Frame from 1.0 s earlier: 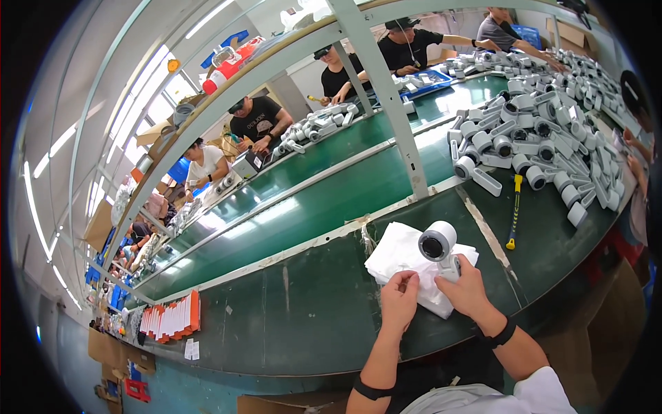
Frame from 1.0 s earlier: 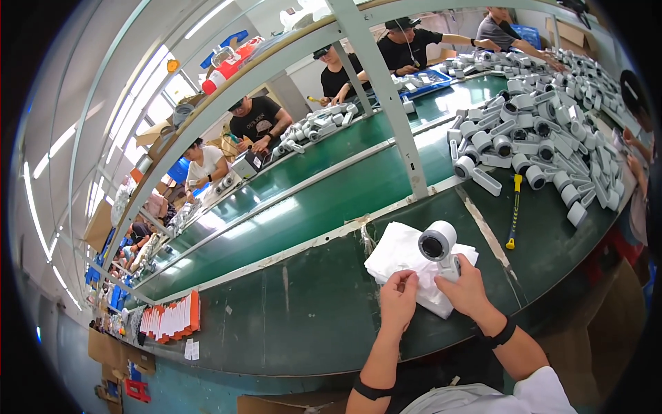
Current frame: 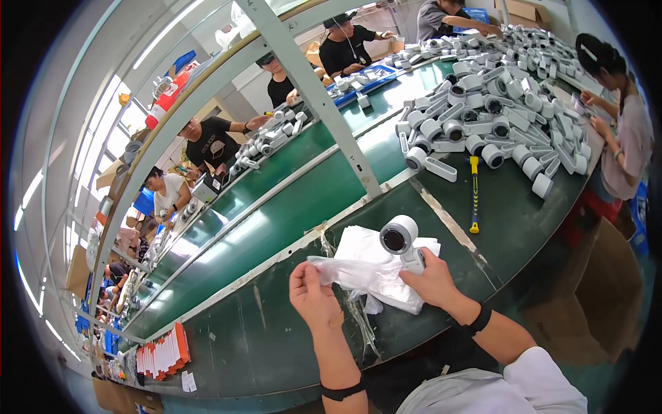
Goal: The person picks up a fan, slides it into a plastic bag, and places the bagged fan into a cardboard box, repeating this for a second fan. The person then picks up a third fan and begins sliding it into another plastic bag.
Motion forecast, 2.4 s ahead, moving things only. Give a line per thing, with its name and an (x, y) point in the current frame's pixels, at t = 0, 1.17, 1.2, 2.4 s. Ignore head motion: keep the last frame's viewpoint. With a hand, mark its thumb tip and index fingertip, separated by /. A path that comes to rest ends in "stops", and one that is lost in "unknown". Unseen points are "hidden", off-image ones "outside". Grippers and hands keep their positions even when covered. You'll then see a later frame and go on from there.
white handheld fan: (402, 242) (374, 284) stops
translucent plastic bag: (354, 275) (370, 316) (369, 317) (365, 318)
left hand: (308, 267)/(308, 263) (364, 321)/(356, 315) (363, 322)/(355, 315) (346, 316)/(345, 309)
right hand: (402, 272)/(412, 256) (370, 321)/(377, 293) (370, 321)/(375, 295) (371, 313)/(376, 288)

